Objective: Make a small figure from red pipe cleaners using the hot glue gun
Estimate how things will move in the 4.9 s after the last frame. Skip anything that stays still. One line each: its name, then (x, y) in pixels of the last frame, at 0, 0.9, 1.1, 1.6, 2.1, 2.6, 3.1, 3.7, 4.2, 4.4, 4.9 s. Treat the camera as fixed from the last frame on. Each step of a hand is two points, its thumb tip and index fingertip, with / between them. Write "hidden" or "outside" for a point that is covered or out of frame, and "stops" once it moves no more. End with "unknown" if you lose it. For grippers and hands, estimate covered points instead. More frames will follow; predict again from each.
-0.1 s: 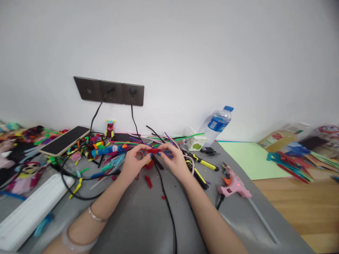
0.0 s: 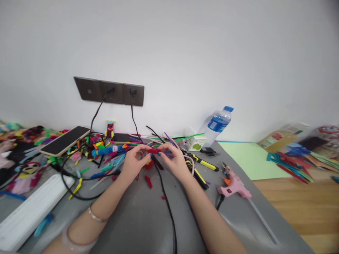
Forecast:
red pipe cleaner figure: (153, 151) (153, 151) (153, 152) (152, 152) (152, 152) (153, 151) (152, 152) (152, 152) (149, 148) stops
right hand: (160, 153)/(158, 151) (159, 154)/(157, 148) (158, 154)/(156, 149) (157, 154)/(157, 150) (159, 154)/(156, 148) (160, 153)/(157, 148) (160, 154)/(156, 149) (159, 154)/(156, 148) (171, 144)/(168, 142) (190, 140)/(188, 145) (239, 161)/(236, 166)

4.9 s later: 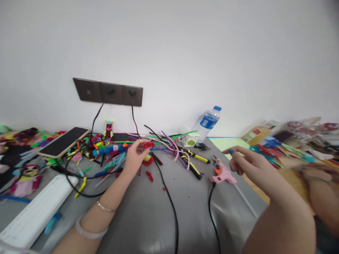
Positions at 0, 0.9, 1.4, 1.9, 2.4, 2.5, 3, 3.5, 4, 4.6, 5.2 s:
pink hot glue gun: (223, 174) (250, 165) (187, 135) (174, 151) (172, 153) (172, 153) (172, 154) (173, 152) (173, 151) (174, 151) (175, 149)
right hand: (227, 152)/(225, 157) (243, 180)/(249, 174) (186, 139)/(185, 149) (177, 154)/(166, 162) (175, 157)/(167, 166) (175, 157)/(167, 166) (171, 158)/(167, 166) (173, 155)/(168, 164) (173, 155)/(168, 165) (174, 155)/(173, 168) (175, 153)/(174, 166)

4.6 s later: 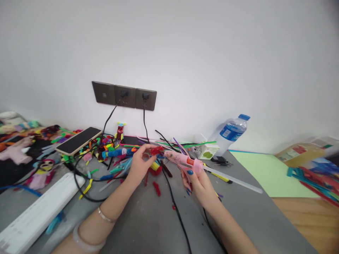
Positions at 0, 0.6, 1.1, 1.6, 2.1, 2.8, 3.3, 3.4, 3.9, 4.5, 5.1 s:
pink hot glue gun: (187, 163) (188, 161) (191, 159) (189, 160) (219, 148) (281, 208) (252, 203) (257, 205) (255, 208) (261, 213) (261, 213)
short red pipe cleaner piece: (157, 188) (157, 188) (157, 188) (157, 188) (157, 188) (157, 188) (157, 188) (157, 188) (157, 188) (162, 178) (170, 146)
right hand: (187, 168)/(185, 182) (188, 166)/(186, 180) (193, 164)/(182, 173) (191, 166)/(181, 173) (212, 152)/(213, 171) (265, 206)/(266, 203) (257, 202)/(247, 192) (259, 212)/(247, 203) (246, 226)/(241, 215) (162, 181)/(162, 184) (170, 147)/(170, 147)

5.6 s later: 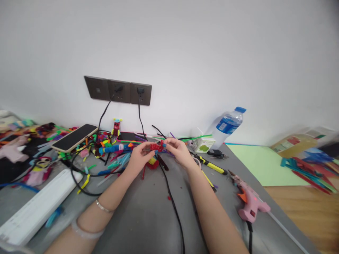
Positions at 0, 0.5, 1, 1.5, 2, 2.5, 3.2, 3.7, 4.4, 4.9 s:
right hand: (162, 145)/(163, 145) (161, 145)/(162, 148) (159, 145)/(160, 148) (159, 144)/(160, 146) (163, 143)/(160, 141) (162, 145)/(157, 142) (160, 150)/(158, 143) (161, 151)/(158, 141) (159, 150)/(158, 142) (158, 151)/(158, 143)

